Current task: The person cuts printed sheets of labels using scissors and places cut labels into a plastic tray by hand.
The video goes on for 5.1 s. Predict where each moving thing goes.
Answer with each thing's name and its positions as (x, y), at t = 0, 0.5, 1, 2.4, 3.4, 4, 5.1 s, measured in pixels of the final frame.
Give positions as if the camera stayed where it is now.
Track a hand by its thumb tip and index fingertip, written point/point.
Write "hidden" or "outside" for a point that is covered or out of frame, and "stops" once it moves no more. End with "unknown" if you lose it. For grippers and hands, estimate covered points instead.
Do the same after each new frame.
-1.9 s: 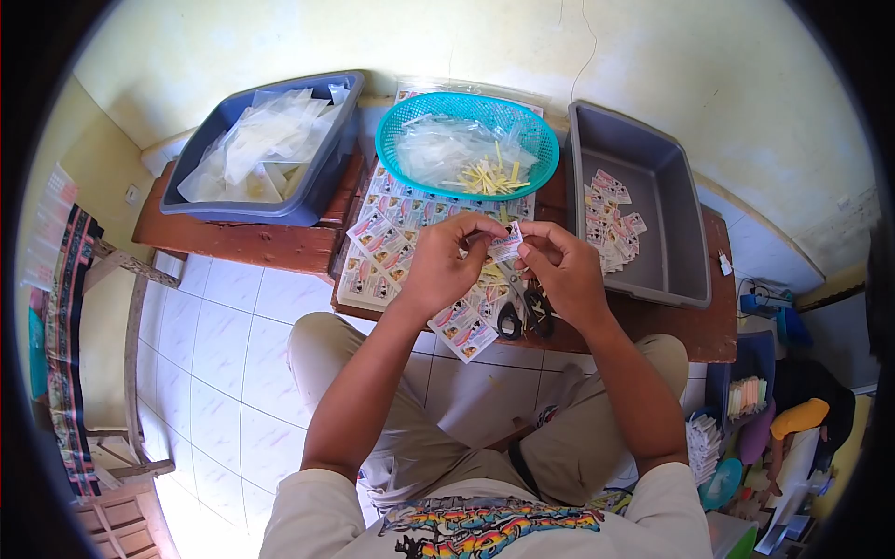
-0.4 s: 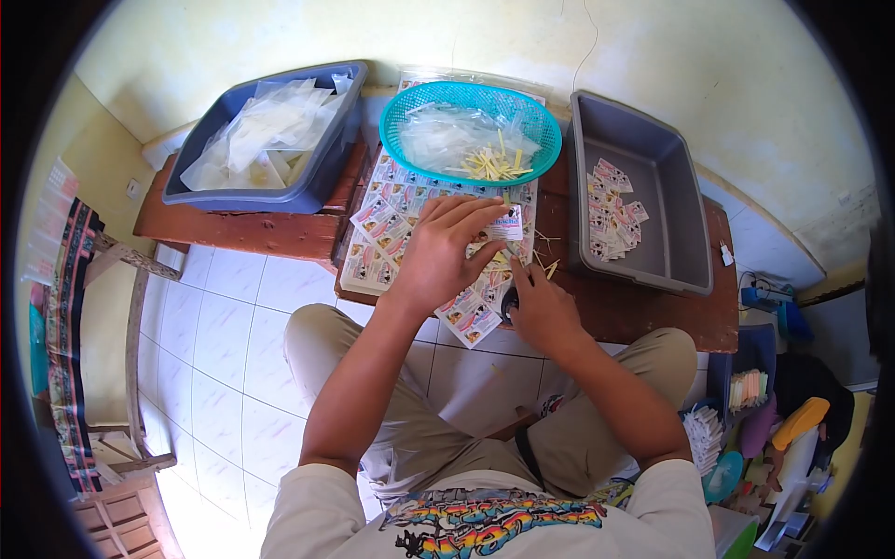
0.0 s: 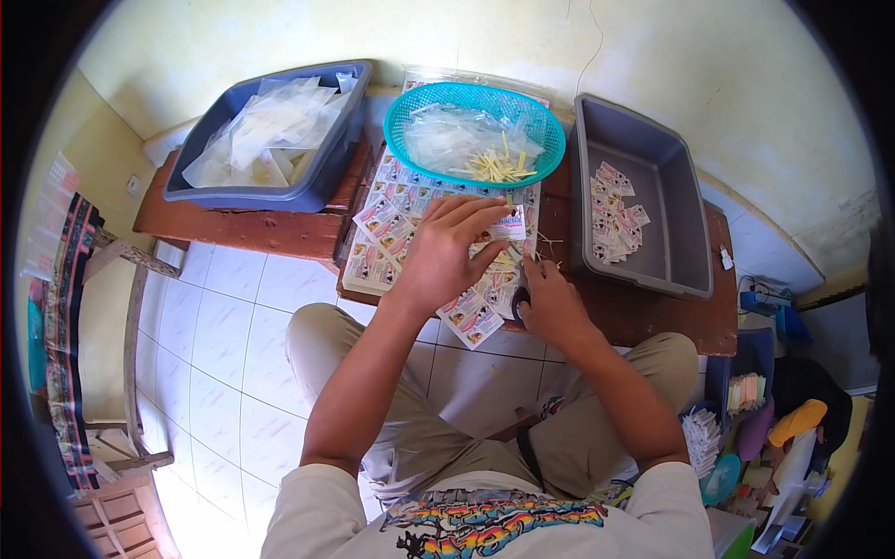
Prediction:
black-handled scissors: (524, 284) (536, 273) (545, 286) (545, 285) (545, 284) (541, 284) (522, 287)
small printed label: (505, 224) (500, 210) (511, 209) (515, 217) hidden (512, 215) (522, 216)

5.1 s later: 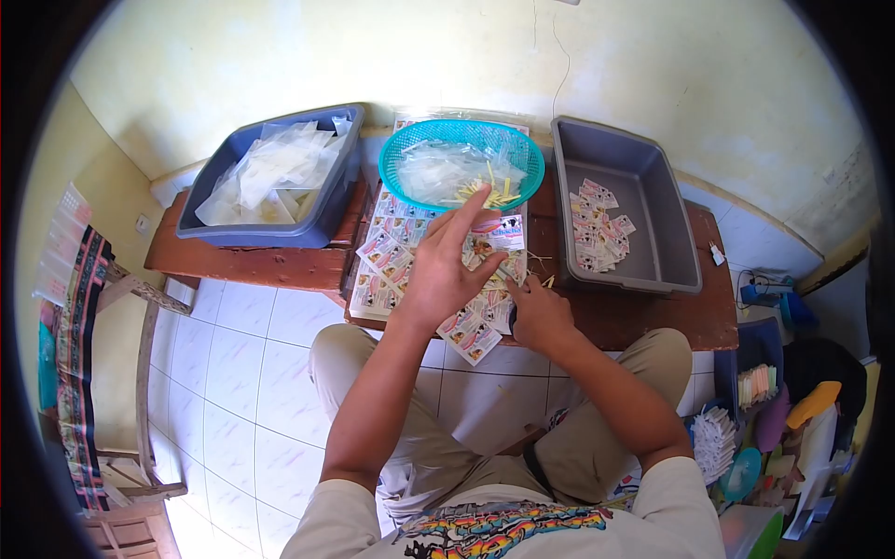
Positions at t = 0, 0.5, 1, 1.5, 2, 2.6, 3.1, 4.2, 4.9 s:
small printed label: (501, 232) (548, 235) (629, 227) (632, 202) (617, 206) (611, 220) (610, 226) hidden hidden
left hand: (503, 254)/(486, 182) (542, 254)/(545, 183) (619, 248)/(653, 184) (618, 219)/(640, 167) (604, 221)/(619, 175) (600, 234)/(614, 193) (600, 238)/(612, 197) (561, 211)/(565, 186) (454, 247)/(455, 227)
right hand: (524, 319)/(509, 282) (571, 269)/(565, 237) (645, 237)/(636, 208) (645, 219)/(641, 193) (630, 223)/(629, 201) (624, 230)/(621, 216) (621, 235)/(621, 218) (591, 212)/(589, 187) (484, 261)/(478, 238)

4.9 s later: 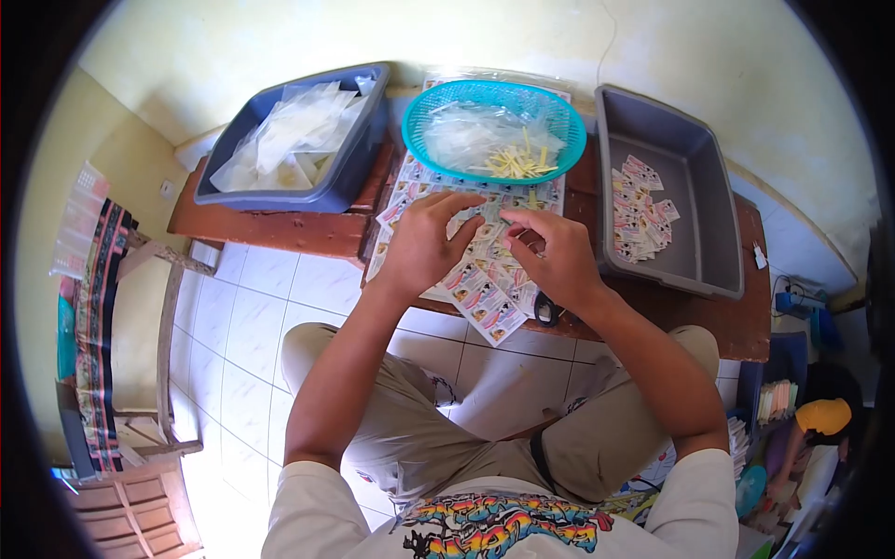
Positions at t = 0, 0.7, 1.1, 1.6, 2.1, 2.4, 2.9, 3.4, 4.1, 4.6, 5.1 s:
black-handled scissors: (547, 302) (547, 302) (547, 302) (547, 302) (547, 302) (547, 302) (547, 302) (547, 302) (547, 284) (556, 274) (549, 303)
long strip of printed labels: (449, 271) (449, 271) (446, 268) (443, 268) (442, 266) (446, 266) (456, 267) (442, 261) (437, 258) (438, 251) (444, 250)
left hand: (477, 223)/(479, 200) (454, 297)/(453, 276) (458, 299)/(456, 277) (461, 303)/(456, 274) (460, 306)/(454, 270) (466, 304)/(464, 257) (489, 298)/(496, 246) (480, 279)/(472, 235) (476, 269)/(467, 230) (480, 258)/(467, 220) (484, 255)/(470, 217)
right hand: (510, 240)/(505, 214) (490, 301)/(491, 274) (488, 304)/(489, 273) (487, 315)/(489, 268) (498, 290)/(493, 265) (501, 276)/(491, 258) (523, 258)/(519, 230) (546, 295)/(553, 250) (553, 306)/(546, 259) (555, 321)/(563, 265) (532, 342)/(546, 279)

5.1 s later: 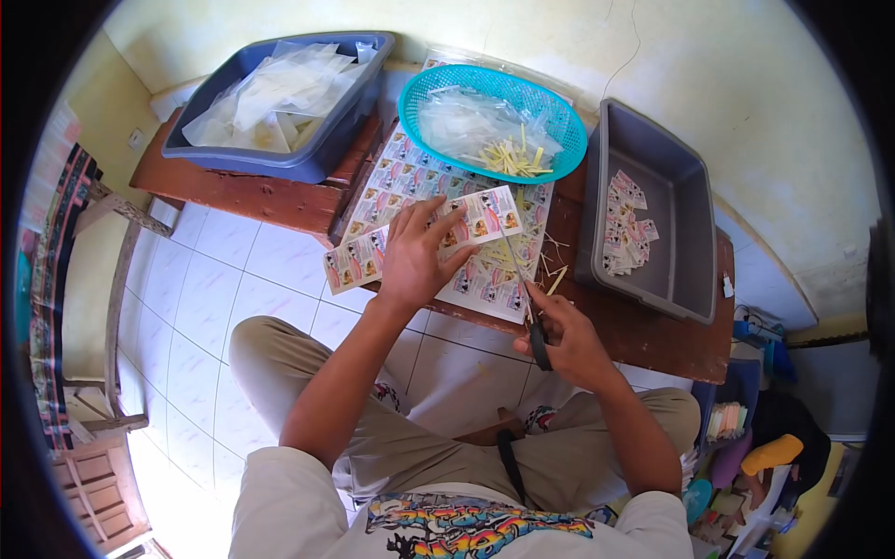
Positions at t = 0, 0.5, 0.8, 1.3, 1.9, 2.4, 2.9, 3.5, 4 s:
long strip of printed labels: (422, 238) (431, 239) (432, 242) stops
left hand: (469, 250)/(461, 208) (481, 257)/(472, 217) (484, 261)/(475, 221) (484, 260)/(477, 220) (482, 261)/(478, 222) (482, 261)/(481, 222) stops
right hand: (512, 347)/(530, 282) (506, 329)/(518, 268) (505, 326)/(518, 267) stops

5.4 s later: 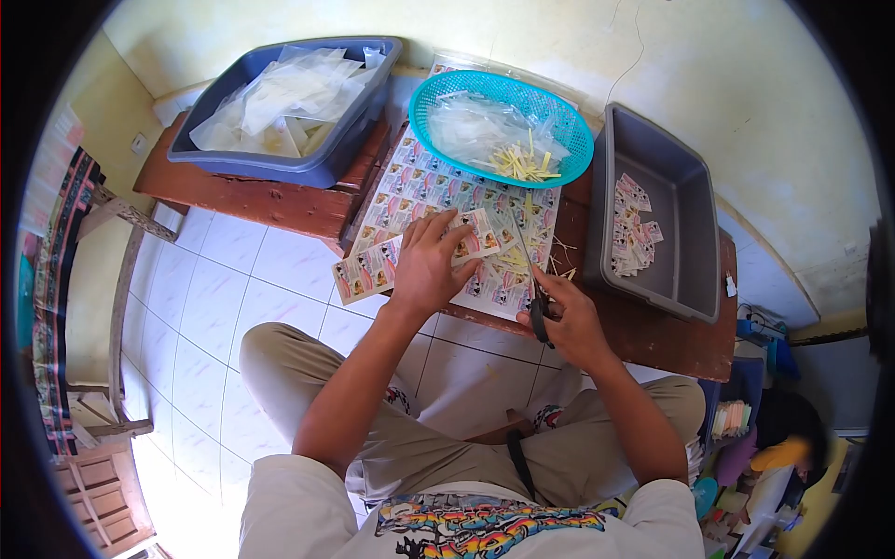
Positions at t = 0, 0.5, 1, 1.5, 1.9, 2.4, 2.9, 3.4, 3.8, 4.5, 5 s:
long strip of printed labels: (417, 254) (409, 256) (402, 254) (400, 249) (390, 249) stops
small printed label: hidden hidden hidden hidden hidden hidden (491, 226) (516, 243) (528, 203) (523, 212) (509, 213)
left hand: (474, 261)/(470, 227) (464, 250)/(457, 217) (459, 239)/(450, 208) (457, 233)/(445, 203) (474, 233)/(467, 206) (484, 248)/(487, 229) (486, 255)/(490, 229) (511, 249)/(513, 217) (511, 207)/(502, 183) (523, 227)/(519, 207) (512, 223)/(509, 208)
right hand: (519, 318)/(533, 266) (543, 314)/(543, 267) (539, 315)/(544, 269) (534, 311)/(545, 269) (511, 267)/(526, 242) (499, 241)/(510, 227) (499, 232)/(507, 218) (529, 227)/(523, 212) (554, 214)/(551, 185) (549, 223)/(549, 192) (546, 266)/(554, 235)

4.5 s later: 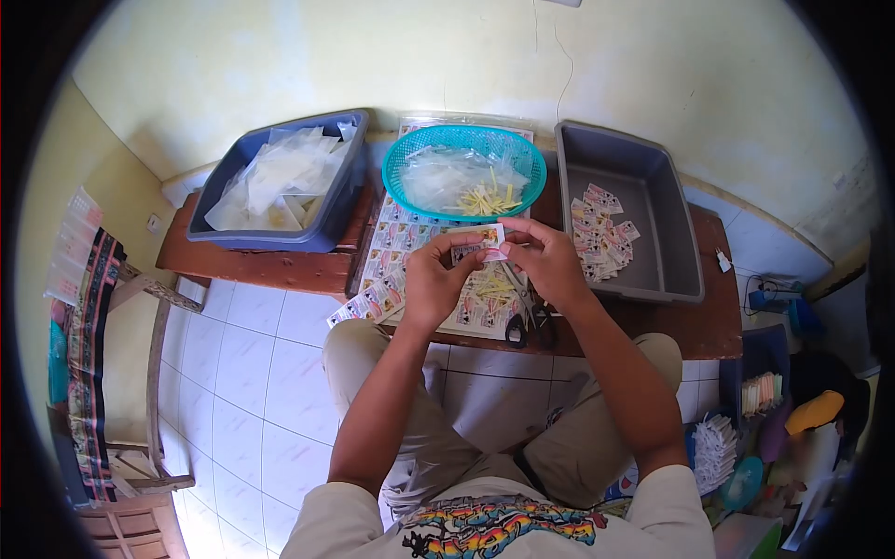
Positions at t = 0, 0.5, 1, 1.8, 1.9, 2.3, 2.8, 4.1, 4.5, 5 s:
right hand: (503, 248)/(500, 222) (512, 285)/(517, 257) (519, 332)/(524, 290) (514, 334)/(529, 273) (509, 337)/(527, 271) (503, 340)/(512, 269) (502, 332)/(513, 271) stops

